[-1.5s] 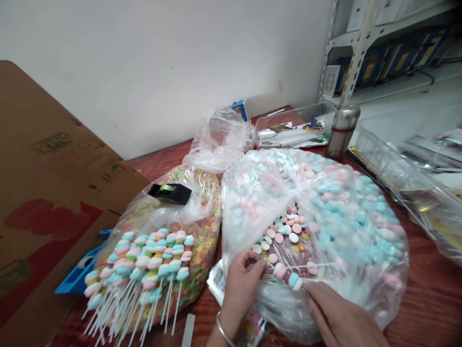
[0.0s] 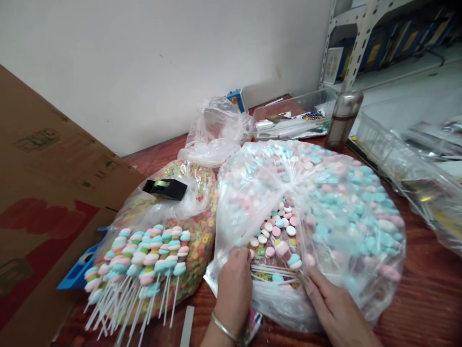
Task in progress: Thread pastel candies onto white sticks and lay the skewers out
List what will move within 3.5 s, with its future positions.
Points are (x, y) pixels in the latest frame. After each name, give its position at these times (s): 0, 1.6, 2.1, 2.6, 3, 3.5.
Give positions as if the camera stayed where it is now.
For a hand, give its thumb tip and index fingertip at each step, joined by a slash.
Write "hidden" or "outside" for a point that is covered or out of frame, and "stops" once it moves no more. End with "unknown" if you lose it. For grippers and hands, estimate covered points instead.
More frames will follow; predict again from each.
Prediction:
pastel candy skewer with blue end: (287, 254) hidden (278, 260) (282, 237) (273, 215) (288, 229)
left hand: (247, 258)/(254, 262) (268, 251)/(269, 245) (265, 235)/(274, 237) unknown

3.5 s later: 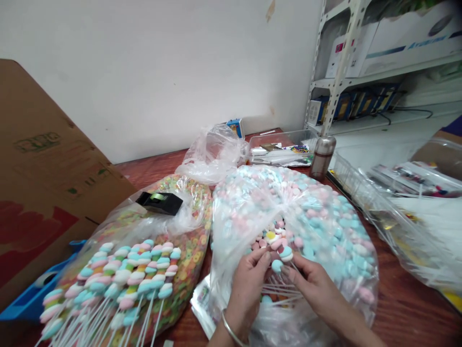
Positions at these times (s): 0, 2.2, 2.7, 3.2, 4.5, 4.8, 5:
pastel candy skewer with blue end: (282, 248) (281, 270) (271, 276) (154, 277) hidden hidden hidden
white skewer stick: hidden hidden hidden hidden (287, 285) (302, 277) (308, 247)
blue and white marshmallow candy: (277, 265) (273, 255) hidden hidden hidden hidden hidden
left hand: (275, 253)/(282, 248) (273, 262)/(273, 248) unknown
right hand: (284, 268)/(271, 256) (288, 290)/(278, 301) (268, 301)/(257, 282) (270, 302)/(262, 291) (294, 316)/(287, 299) (308, 292)/(291, 297) (309, 254)/(301, 255)

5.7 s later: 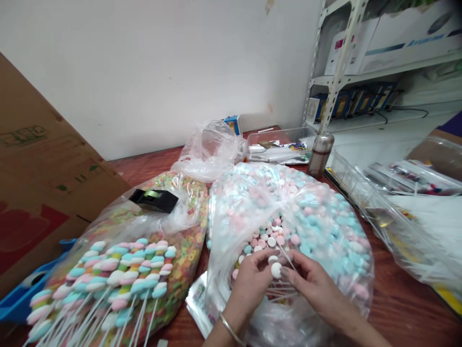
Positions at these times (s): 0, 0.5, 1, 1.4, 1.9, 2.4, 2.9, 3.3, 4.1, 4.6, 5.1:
white skewer stick: (287, 258) (287, 257) (278, 274) (281, 274) (281, 277) (279, 271) (271, 284) (269, 280) (274, 274) (272, 276) (264, 274)
white marshmallow candy: (276, 271) (278, 265) (264, 254) (266, 255) (272, 264) (275, 268) (269, 281) (269, 280) (276, 275) (274, 279) (265, 275)
left hand: (282, 265)/(284, 253) (283, 277)/(285, 250) (267, 258)/(267, 245) (270, 260)/(269, 245) (272, 272)/(274, 249) (243, 273)/(252, 265) (245, 271)/(250, 271) (252, 267)/(250, 264) (248, 270)/(256, 268) (233, 269)/(239, 268) (243, 267)/(248, 263)
right hand: (283, 269)/(274, 263) (285, 269)/(279, 264) (304, 305)/(284, 276) (304, 301)/(285, 279) (294, 300)/(280, 283) (284, 273)/(281, 282) (280, 289)/(280, 298) (280, 291)/(281, 300) (289, 286)/(284, 289) (288, 292)/(283, 298) (279, 284)/(274, 290)

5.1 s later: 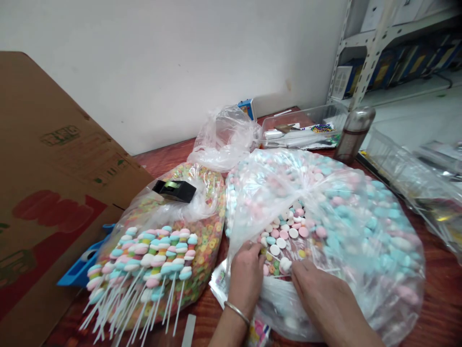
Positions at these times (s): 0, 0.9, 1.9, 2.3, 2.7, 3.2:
white skewer stick: (285, 263) (290, 262) (290, 263) (292, 255) (287, 229) (286, 227)
white marshmallow candy: (286, 264) (290, 261) (291, 265) (291, 255) (287, 228) (286, 225)
yellow-green gummy ring: hidden hidden (284, 257) (287, 252) (283, 224) (280, 222)
left hand: (263, 255)/(268, 252) (257, 252)/(265, 251) (276, 258)/(280, 255) (278, 255)/(282, 250) (268, 242)/(277, 245) (279, 239)/(280, 239)
right hand: (303, 275)/(297, 280) (299, 272)/(301, 282) (303, 281)/(297, 288) (303, 263)/(296, 270) (295, 240)/(288, 241) (295, 234)/(292, 234)

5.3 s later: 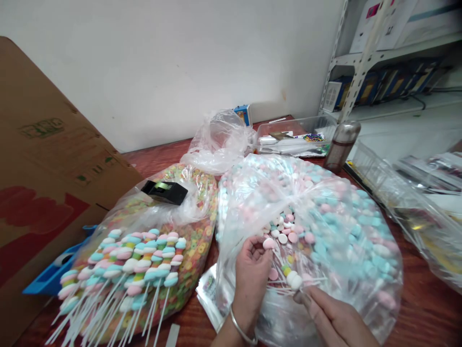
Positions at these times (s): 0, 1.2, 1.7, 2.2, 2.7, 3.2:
white skewer stick: (288, 273) (286, 264) (295, 284) (279, 261) (276, 263) (273, 276)
white marshmallow candy: (295, 280) (287, 266) (299, 286) (281, 264) (279, 267) (279, 281)
yellow-green gummy ring: (287, 272) (284, 262) (292, 281) (277, 259) (274, 261) (273, 275)
pink and white marshmallow candy: (269, 244) (279, 251) (287, 272) (273, 251) (270, 254) (266, 269)
left hand: (273, 248)/(268, 242) (279, 260)/(277, 253) (281, 252)/(297, 263) (259, 260)/(264, 247) (241, 260)/(244, 260) (256, 258)/(251, 259)
right hand: (304, 304)/(301, 316) (287, 277)/(280, 284) (309, 313)/(298, 301) (283, 280)/(274, 275) (283, 279)/(282, 293) (290, 298)/(285, 304)

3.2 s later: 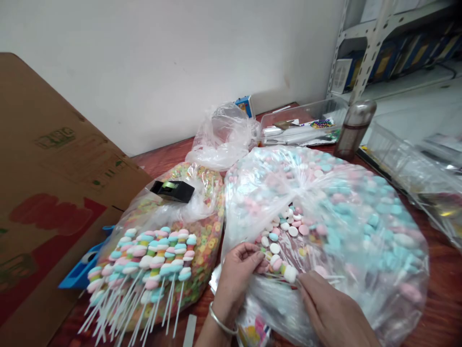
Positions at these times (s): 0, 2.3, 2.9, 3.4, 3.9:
white skewer stick: (284, 269) (279, 253) (281, 233) (300, 234) (310, 234)
white marshmallow candy: (290, 274) (282, 255) (285, 236) (301, 239) (312, 239)
yellow-green gummy ring: (284, 268) hidden (281, 233) (299, 232) (309, 232)
pink and white marshmallow candy: (276, 262) (273, 249) (277, 229) (296, 225) (308, 224)
left hand: (265, 251)/(261, 253) (262, 247)/(267, 235) (265, 246)/(275, 247) (291, 258)/(288, 253) (295, 255)/(293, 245)
right hand: (302, 290)/(298, 296) (287, 267)/(287, 273) (285, 246)/(285, 253) (293, 248)/(296, 255) (302, 251)/(295, 231)

